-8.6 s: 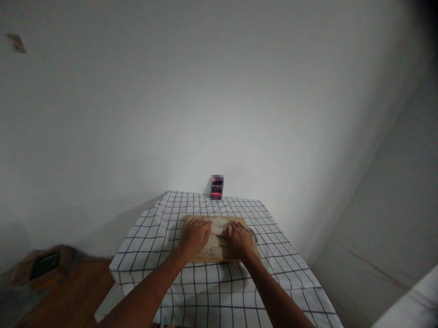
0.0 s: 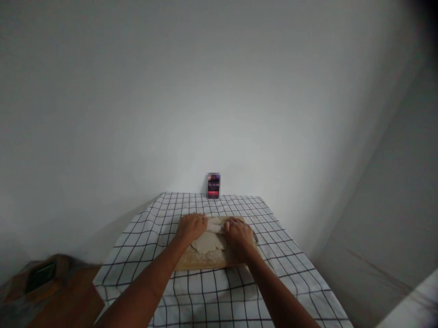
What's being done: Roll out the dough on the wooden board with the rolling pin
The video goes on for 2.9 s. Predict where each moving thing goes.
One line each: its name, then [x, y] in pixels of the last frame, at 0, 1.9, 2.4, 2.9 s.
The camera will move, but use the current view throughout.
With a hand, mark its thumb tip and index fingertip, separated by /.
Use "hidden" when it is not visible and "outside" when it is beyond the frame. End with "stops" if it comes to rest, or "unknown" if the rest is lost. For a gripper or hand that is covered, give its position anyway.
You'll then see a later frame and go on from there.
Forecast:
wooden rolling pin: [216, 228] [201, 250] [202, 251] [196, 247]
left hand: [204, 221]/[205, 221] [221, 218]/[220, 217] [217, 215]/[214, 218] [203, 216]/[201, 218]

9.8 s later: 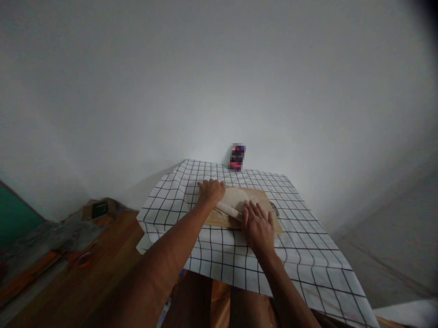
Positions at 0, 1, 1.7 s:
right hand: [245, 212]/[243, 205] [237, 221]/[234, 214] [246, 204]/[242, 202]

